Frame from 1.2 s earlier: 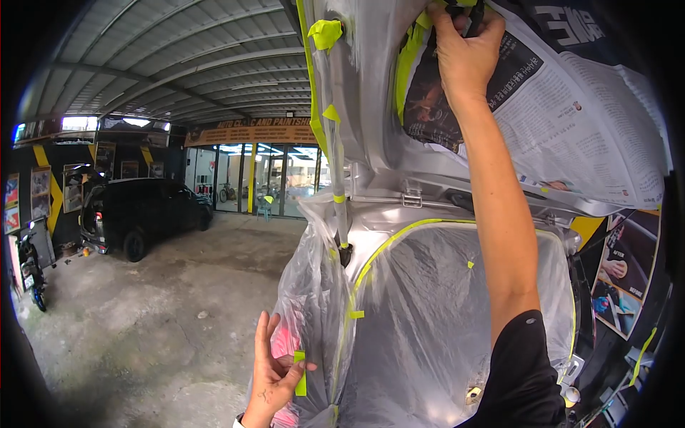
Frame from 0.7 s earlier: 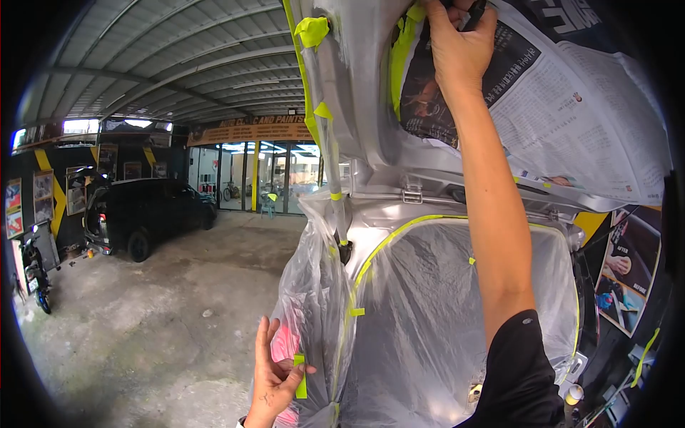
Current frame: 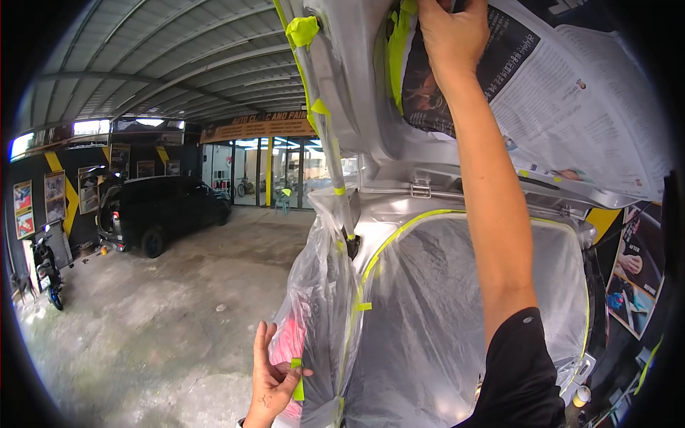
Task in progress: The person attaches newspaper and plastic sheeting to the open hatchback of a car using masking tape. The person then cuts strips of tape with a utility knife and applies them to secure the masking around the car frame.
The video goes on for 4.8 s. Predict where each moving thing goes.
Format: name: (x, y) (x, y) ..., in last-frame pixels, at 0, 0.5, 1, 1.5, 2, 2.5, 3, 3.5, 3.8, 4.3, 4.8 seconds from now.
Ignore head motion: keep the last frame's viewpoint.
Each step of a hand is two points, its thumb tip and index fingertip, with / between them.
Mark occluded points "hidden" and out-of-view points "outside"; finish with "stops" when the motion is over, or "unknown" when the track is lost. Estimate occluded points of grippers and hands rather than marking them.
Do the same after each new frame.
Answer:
roll of yellow-green masking tape: (296, 380) (292, 387) (298, 377) (347, 341) (355, 369) (339, 366) (328, 391) (331, 397) (340, 388) (355, 375) (327, 388)
utility knife: (458, 5) (438, 14) (462, 132) (380, 340) (429, 313) (377, 343) (354, 366) (343, 371) (372, 349) (385, 327) (491, 122)
short strip of yellow-green tape: hidden hidden hidden hidden hidden hidden hidden (323, 364) (337, 358) (351, 336) (432, 106)
left hand: (295, 369)/(258, 322) (291, 376)/(252, 330) (293, 370)/(255, 322) (346, 354)/(335, 313) (353, 367)/(356, 358) (337, 377)/(334, 368) (324, 389)/(333, 376) (328, 390)/(298, 350) (334, 385)/(305, 337) (353, 370)/(303, 315) (316, 378)/(261, 321)
right hand: outside (405, 4)/outside (402, 118)/(413, 106) (351, 344)/(355, 339) (403, 307)/(407, 305) (345, 361)/(349, 353) (334, 366)/(338, 362) (355, 361)/(342, 345) (348, 354)/(350, 346) (356, 334)/(360, 322) (452, 105)/(453, 102)

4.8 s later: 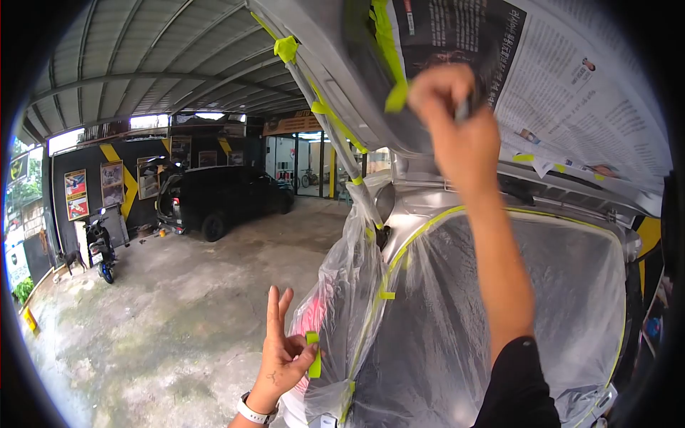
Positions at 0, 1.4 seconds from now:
roll of yellow-green masking tape: (312, 355) (282, 373)
short strip of yellow-green tape: (397, 97) (378, 20)
left hand: (308, 345)/(267, 286) (280, 366)/(248, 324)
right hand: (420, 94)/(419, 90) (380, 4)/outside

